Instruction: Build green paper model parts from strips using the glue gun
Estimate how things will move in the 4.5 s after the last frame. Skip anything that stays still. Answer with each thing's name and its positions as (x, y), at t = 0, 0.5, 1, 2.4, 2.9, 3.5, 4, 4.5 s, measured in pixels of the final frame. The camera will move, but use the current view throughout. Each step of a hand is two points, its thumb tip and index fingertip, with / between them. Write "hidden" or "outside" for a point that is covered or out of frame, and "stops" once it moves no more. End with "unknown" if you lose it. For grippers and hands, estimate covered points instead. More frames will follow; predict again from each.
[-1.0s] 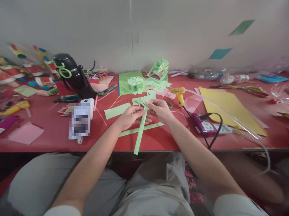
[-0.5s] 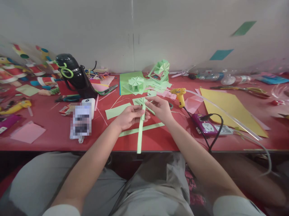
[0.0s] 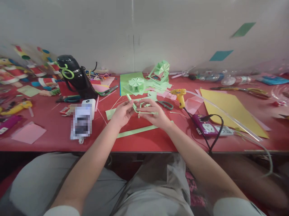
light green folded paper strip: (136, 110) (140, 111) (140, 106) (145, 105) (144, 109) (143, 110) stops
left hand: (134, 101)/(135, 101) (140, 104)/(136, 103) (143, 108)/(141, 104) (144, 107)/(142, 106) (145, 111)/(144, 111) (146, 113)/(143, 112) (143, 110)/(142, 111) (141, 108)/(141, 111)
right hand: (140, 114)/(137, 112) (143, 107)/(145, 110) (142, 108)/(144, 113) (146, 103)/(150, 109) (143, 108)/(147, 113) (143, 109)/(146, 113) (145, 110)/(141, 112) (146, 109)/(138, 108)

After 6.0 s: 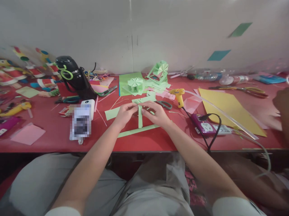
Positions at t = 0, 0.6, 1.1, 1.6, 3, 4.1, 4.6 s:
light green folded paper strip: (140, 115) (139, 107) (139, 104) (136, 102) stops
left hand: (140, 106)/(142, 107) (136, 101)/(137, 103) (138, 103)/(137, 98) (132, 97)/(133, 100) (135, 102)/(137, 100) stops
right hand: (142, 110)/(137, 105) (140, 111)/(137, 103) (142, 105)/(141, 106) (142, 108)/(143, 104) (147, 101)/(145, 109) (148, 101)/(149, 108) (149, 101)/(152, 108)

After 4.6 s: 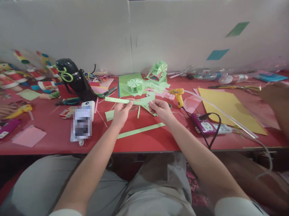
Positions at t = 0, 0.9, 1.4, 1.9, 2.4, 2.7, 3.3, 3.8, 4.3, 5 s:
light green folded paper strip: (135, 103) (139, 103) (140, 104) (140, 104) (141, 104) (141, 103) (141, 105) (143, 105) (142, 105) (141, 103)
left hand: (134, 101)/(135, 100) (138, 106)/(138, 100) (136, 102)/(137, 101) (134, 102)/(136, 102) (137, 105)/(136, 105) (136, 104)/(135, 105) (137, 105)/(136, 105) (139, 105)/(137, 106) (139, 106)/(136, 107) (137, 103)/(136, 103)
right hand: (149, 101)/(151, 109) (148, 102)/(151, 107) (147, 103)/(151, 107) (148, 102)/(151, 107) (148, 102)/(151, 106) (151, 97)/(151, 103) (150, 100)/(150, 105) (150, 100)/(151, 107) (149, 101)/(150, 107) (147, 104)/(146, 99)

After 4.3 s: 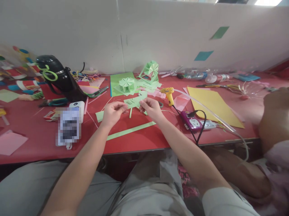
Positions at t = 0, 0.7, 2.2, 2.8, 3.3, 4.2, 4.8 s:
light green folded paper strip: (133, 105) (132, 102) (135, 111) (129, 116) (127, 116) (126, 119) (129, 120)
left hand: (130, 105)/(127, 106) (128, 103)/(127, 103) (131, 106)/(132, 108) (131, 110)/(131, 114) (132, 108)/(132, 111) (133, 110)/(133, 114) (132, 108)/(133, 109)
right hand: (140, 100)/(141, 106) (138, 103)/(137, 99) (137, 104)/(139, 104) (131, 108)/(136, 112) (133, 108)/(132, 111) (131, 109)/(135, 113) (133, 111)/(130, 110)

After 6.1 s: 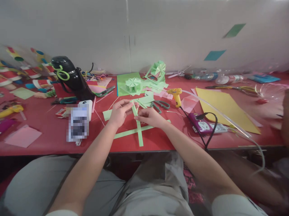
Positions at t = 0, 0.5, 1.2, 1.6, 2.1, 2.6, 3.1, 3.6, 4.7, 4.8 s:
light green folded paper strip: (138, 121) (137, 121) (140, 119) (138, 114) (133, 106) (136, 105) stops
left hand: (134, 102)/(133, 103) (131, 101)/(131, 103) (133, 101)/(132, 103) (127, 97)/(126, 101) (132, 101)/(130, 102) (131, 99)/(133, 102) (133, 101)/(132, 103) (130, 100)/(127, 102) stops
right hand: (134, 119)/(140, 121) (134, 119)/(139, 121) (136, 116)/(138, 119) (140, 113)/(135, 110) (140, 109)/(142, 109) (140, 108)/(141, 108) (140, 108)/(140, 108) (142, 107)/(143, 102) (143, 105)/(145, 107) (142, 107)/(143, 107)

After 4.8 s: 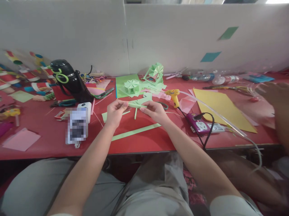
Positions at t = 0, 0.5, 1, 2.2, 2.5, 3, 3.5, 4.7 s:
light green folded paper strip: (135, 106) (138, 109) (140, 111) (136, 107) (135, 105) (134, 107) (140, 108) (137, 105)
left hand: (129, 102)/(127, 105) (136, 108)/(135, 108) (138, 111)/(137, 112) (130, 102)/(131, 106) (128, 101)/(129, 104) (128, 102)/(129, 104) (136, 108)/(135, 108) (127, 103)/(124, 97)
right hand: (141, 108)/(142, 109) (140, 109)/(143, 112) (137, 112)/(138, 114) (141, 107)/(142, 110) (143, 103)/(144, 108) (140, 108)/(138, 104) (145, 101)/(146, 103) (145, 100)/(146, 102)

